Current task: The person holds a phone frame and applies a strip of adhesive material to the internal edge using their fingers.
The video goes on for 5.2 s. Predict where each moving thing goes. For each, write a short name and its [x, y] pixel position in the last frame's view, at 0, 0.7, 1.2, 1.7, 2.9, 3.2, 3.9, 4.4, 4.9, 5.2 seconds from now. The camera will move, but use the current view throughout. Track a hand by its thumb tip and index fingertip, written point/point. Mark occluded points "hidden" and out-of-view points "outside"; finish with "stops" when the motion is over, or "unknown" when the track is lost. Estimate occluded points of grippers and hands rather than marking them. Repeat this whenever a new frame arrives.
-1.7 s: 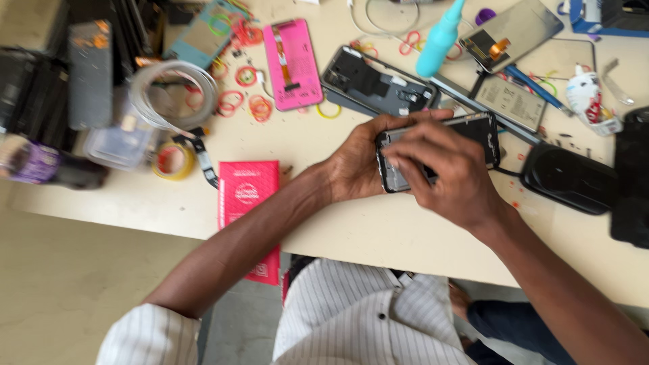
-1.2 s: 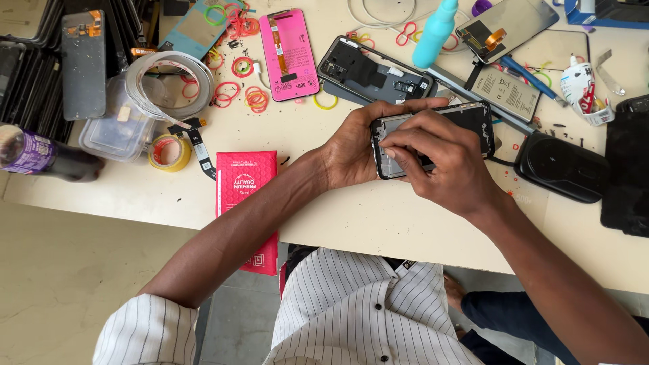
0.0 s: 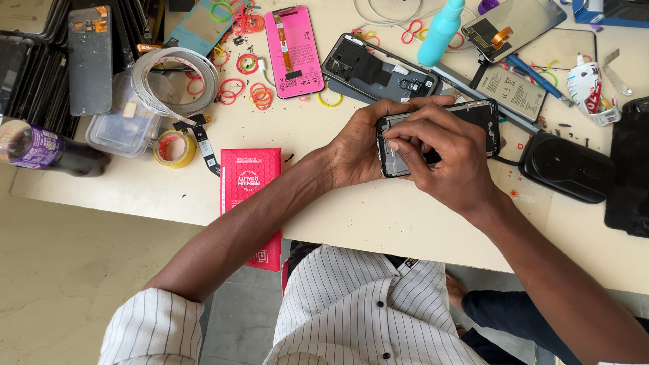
black and silver phone frame: [438, 138] [440, 140] [433, 137] [435, 135] [439, 144] [440, 143] [432, 138] [435, 136] [411, 145] [435, 166]
left hand: [405, 109]/[450, 102] [407, 109]/[450, 104] [401, 105]/[446, 97] [402, 107]/[446, 100] [399, 92]/[419, 123] [396, 97]/[417, 127] [396, 97]/[443, 101] [415, 93]/[435, 112] [416, 118]/[422, 95] [398, 105]/[436, 109]
right hand: [392, 142]/[391, 132] [396, 141]/[395, 129] [392, 158]/[389, 150] [395, 168]/[391, 160] [394, 134]/[393, 123] [396, 129]/[397, 119] [408, 175]/[398, 172] [451, 104]/[453, 103] [451, 100]/[450, 86] [424, 112]/[422, 96]

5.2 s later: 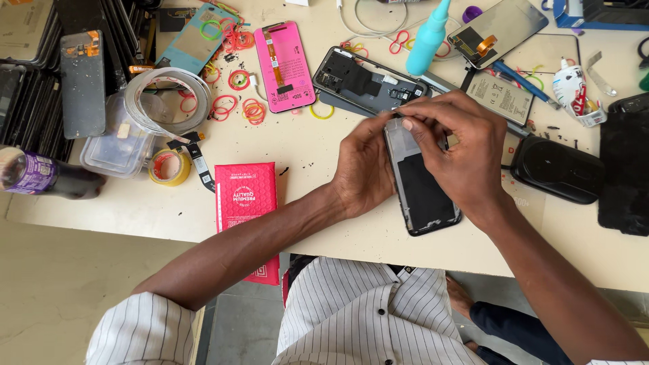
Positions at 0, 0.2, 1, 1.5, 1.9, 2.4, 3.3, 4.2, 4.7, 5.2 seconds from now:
left hand: [382, 115]/[419, 118] [366, 108]/[418, 125] [379, 112]/[422, 130] stops
right hand: [407, 122]/[404, 107] [400, 126]/[399, 113] [394, 132]/[394, 122] [400, 127]/[399, 118] [398, 129]/[398, 120] [396, 131]/[397, 121] [397, 129]/[399, 120] [398, 127]/[400, 118] [397, 133]/[395, 123] [400, 126]/[400, 117]

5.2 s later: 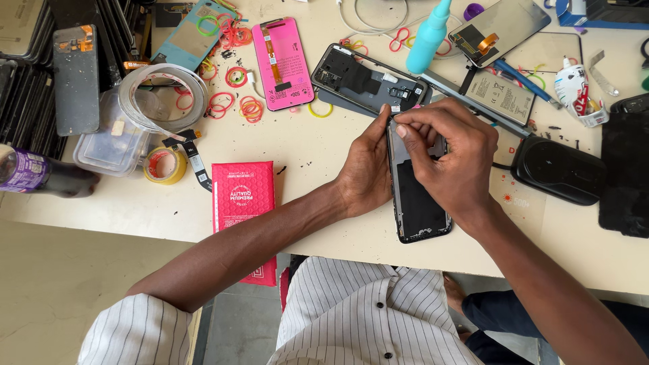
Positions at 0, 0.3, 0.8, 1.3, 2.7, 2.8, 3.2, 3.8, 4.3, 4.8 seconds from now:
black and silver phone frame: [420, 176] [420, 178] [414, 178] [415, 175] [414, 173] [416, 173] [407, 171] [408, 172] [404, 172] [398, 168]
left hand: [381, 107]/[427, 127] [382, 108]/[427, 128] [376, 106]/[427, 127] [379, 107]/[427, 126] [381, 106]/[429, 125] [382, 106]/[427, 125] [372, 102]/[421, 122] [374, 103]/[422, 121] [371, 98]/[416, 122] [364, 97]/[413, 117]
right hand: [402, 125]/[402, 116] [400, 125]/[402, 118] [400, 128]/[400, 120] [400, 124]/[401, 114] [403, 123]/[405, 114] [406, 120]/[406, 111] [393, 164]/[390, 157] [397, 123]/[398, 112] [394, 124]/[395, 114] [387, 121]/[385, 110]

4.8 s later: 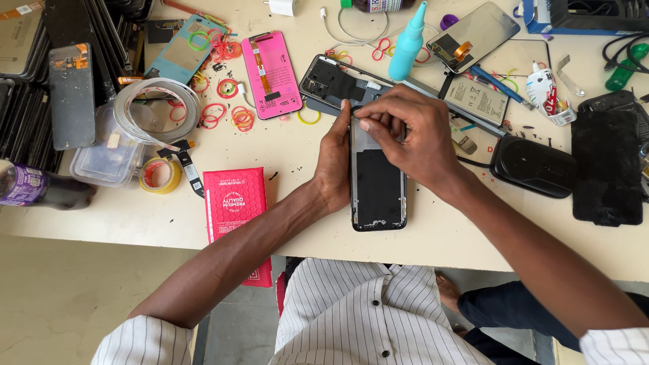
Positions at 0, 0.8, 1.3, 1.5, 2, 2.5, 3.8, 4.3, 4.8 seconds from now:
right hand: [364, 123]/[362, 113] [368, 124]/[369, 114] [371, 121]/[371, 112] [371, 121]/[371, 112] [367, 140]/[363, 134] [373, 120]/[373, 113] [361, 150]/[359, 143] stops

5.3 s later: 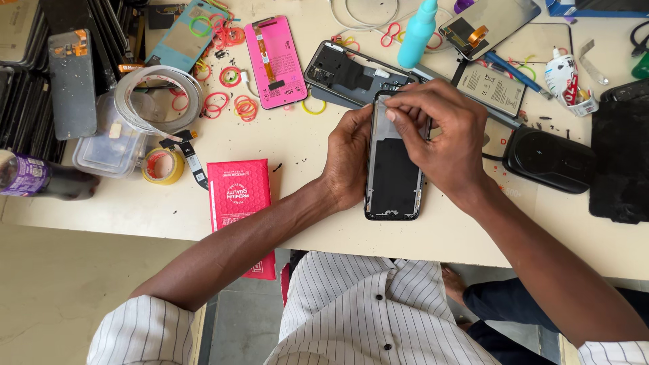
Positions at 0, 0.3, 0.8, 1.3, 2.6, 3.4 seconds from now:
left hand: [363, 104]/[404, 113] [366, 105]/[407, 116] [368, 106]/[406, 117] [363, 96]/[403, 107] [361, 93]/[403, 96] [373, 105]/[417, 120]
right hand: [391, 111]/[391, 100] [391, 104]/[393, 94] [392, 105]/[391, 97] [385, 123]/[385, 118] [376, 140]/[375, 133] [398, 105]/[397, 94]

